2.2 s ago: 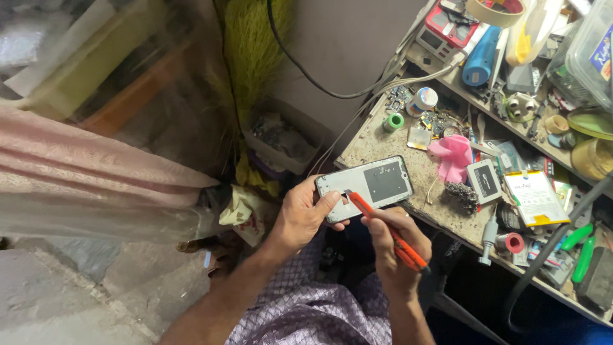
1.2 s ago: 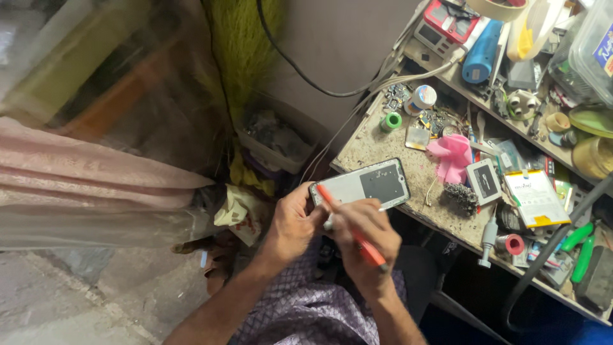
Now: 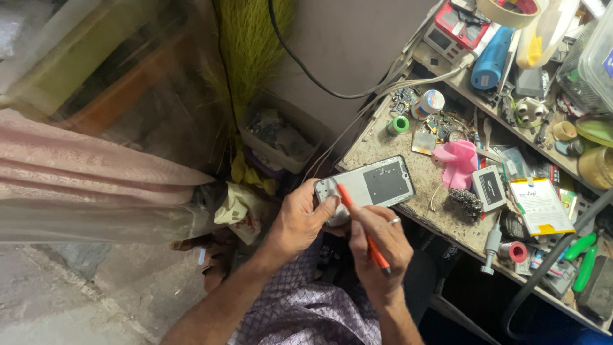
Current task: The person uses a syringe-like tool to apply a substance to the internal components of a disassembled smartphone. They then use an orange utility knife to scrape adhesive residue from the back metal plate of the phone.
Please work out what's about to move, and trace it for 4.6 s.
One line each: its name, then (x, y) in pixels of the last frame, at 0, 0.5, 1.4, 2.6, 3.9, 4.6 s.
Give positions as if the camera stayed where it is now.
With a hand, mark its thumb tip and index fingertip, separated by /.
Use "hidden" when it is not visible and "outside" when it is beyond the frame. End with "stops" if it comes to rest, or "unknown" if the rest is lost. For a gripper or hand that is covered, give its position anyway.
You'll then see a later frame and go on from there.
disassembled smartphone frame: (365, 190) (364, 191) (361, 191) (362, 191) (373, 176) (372, 178)
orange utility knife: (364, 227) (350, 237) (352, 234) (386, 224) (365, 204) (404, 210)
left hand: (335, 197)/(338, 195) (334, 201)/(335, 198) (330, 200)/(332, 197) (332, 195)/(336, 192) (344, 174)/(346, 175) (344, 176)/(346, 175)
right hand: (359, 219)/(357, 205) (350, 226)/(350, 214) (341, 227)/(342, 212) (385, 223)/(381, 205) (346, 189)/(342, 170) (380, 194)/(392, 176)

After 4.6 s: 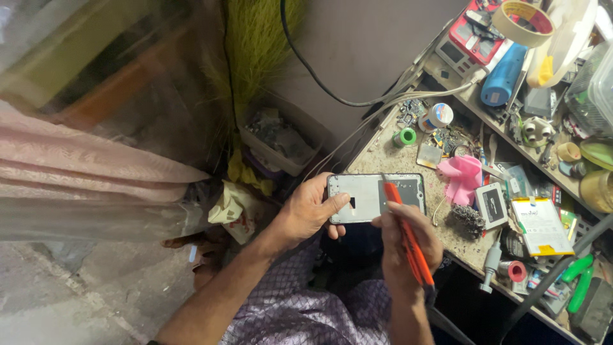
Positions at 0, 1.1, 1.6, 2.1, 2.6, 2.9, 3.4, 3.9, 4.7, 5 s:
disassembled smartphone frame: (375, 197) (381, 209) (380, 204) (379, 196) stops
orange utility knife: (407, 234) (410, 264) (390, 235) (389, 211) (372, 213) (372, 212) (372, 216) (382, 217) (358, 221) (363, 221)
left hand: (347, 194)/(349, 193) (351, 205)/(352, 205) (351, 200)/(353, 200) (348, 192)/(351, 190) (347, 190)/(351, 190) (346, 190)/(350, 191) (348, 191)/(350, 192) (347, 192)/(351, 190) (345, 191)/(347, 195) (346, 192)/(346, 194)
right hand: (383, 216)/(397, 199) (424, 273)/(412, 242) (398, 247)/(391, 221) (382, 212)/(386, 199) (359, 208)/(360, 196) (359, 208)/(359, 193) (362, 206)/(363, 192) (370, 209)/(372, 193) (352, 218)/(355, 200) (357, 218)/(359, 200)

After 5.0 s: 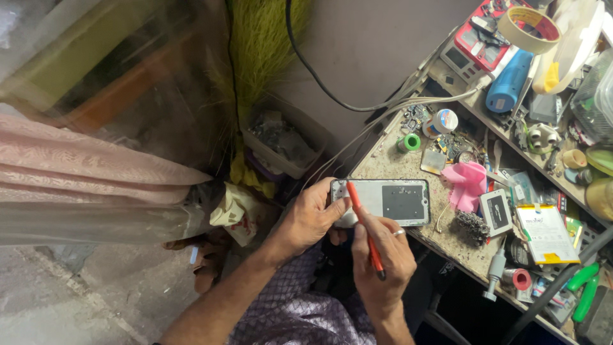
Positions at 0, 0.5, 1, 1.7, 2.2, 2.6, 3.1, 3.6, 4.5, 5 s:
orange utility knife: (366, 229) (360, 229) (358, 228) (360, 229) (376, 229) (379, 229) (368, 229) (367, 226) (372, 221) (370, 221)
right hand: (360, 226)/(362, 207) (356, 225)/(360, 208) (355, 224)/(359, 207) (357, 224)/(360, 207) (369, 223)/(371, 207) (376, 223)/(380, 207) (365, 223)/(368, 207) stops

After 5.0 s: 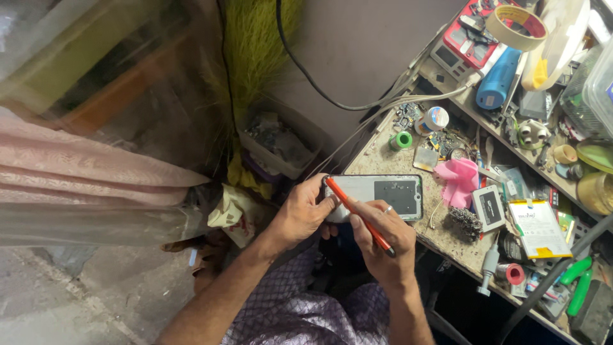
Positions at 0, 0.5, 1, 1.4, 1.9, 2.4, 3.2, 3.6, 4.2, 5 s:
disassembled smartphone frame: (373, 199) (373, 199) (373, 199) (373, 200) (375, 200) (375, 200) (402, 314) outside outside (383, 314)
orange utility knife: (359, 216) (362, 215) (364, 215) (367, 214) (368, 214) (393, 214) (486, 330) outside outside (449, 302)
left hand: (340, 193)/(342, 194) (340, 194)/(342, 195) (342, 195)/(344, 195) (342, 196)/(345, 194) (343, 195)/(345, 195) (345, 196)/(346, 196) (340, 287)/(340, 277) outside outside (326, 255)/(318, 268)
right hand: (354, 216)/(353, 200) (356, 215)/(353, 200) (358, 213)/(356, 198) (362, 212)/(359, 196) (363, 214)/(358, 200) (389, 215)/(388, 196) (463, 326)/(486, 303) outside outside (438, 306)/(442, 280)

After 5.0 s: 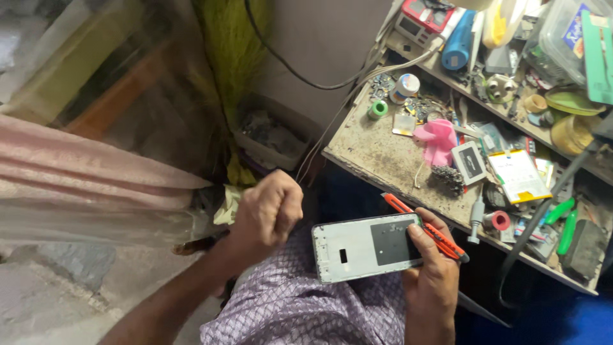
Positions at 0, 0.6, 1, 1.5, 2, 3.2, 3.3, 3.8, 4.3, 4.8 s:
disassembled smartphone frame: (369, 247) (360, 250) (366, 247) (364, 241) (361, 244) (348, 224) (353, 210) (362, 193) (362, 182) (362, 180)
orange utility knife: (425, 227) (423, 231) (425, 229) (433, 234) (430, 252) (447, 175) (452, 193) (387, 192) (373, 182) (366, 182)
left hand: (304, 189)/(299, 202) (323, 225)/(322, 235) (272, 202)/(281, 214) (304, 219)/(312, 225) (303, 217)/(302, 218) (354, 212)/(355, 208) (353, 200)/(351, 187) (354, 168)/(353, 170) (355, 159)/(353, 163) (353, 161)/(350, 163)
right hand: (415, 230)/(418, 211) (408, 231)/(415, 213) (413, 232)/(419, 215) (415, 230)/(426, 216) (409, 243)/(427, 235) (437, 180)/(438, 165) (459, 195)/(449, 177) (380, 189)/(382, 174) (366, 179)/(371, 161) (361, 179)/(362, 161)

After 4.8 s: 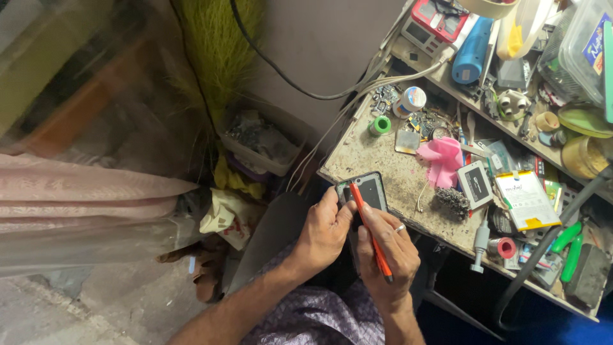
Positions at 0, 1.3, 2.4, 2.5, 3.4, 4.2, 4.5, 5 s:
orange utility knife: (371, 232) (368, 234) (382, 233) (380, 234) (371, 235) (369, 237) (369, 235) (384, 233)
right hand: (364, 226)/(366, 208) (360, 228)/(364, 209) (376, 227)/(378, 208) (373, 226)/(378, 207) (365, 228)/(369, 211) (361, 229)/(364, 209) (364, 227)/(366, 209) (378, 226)/(382, 207)

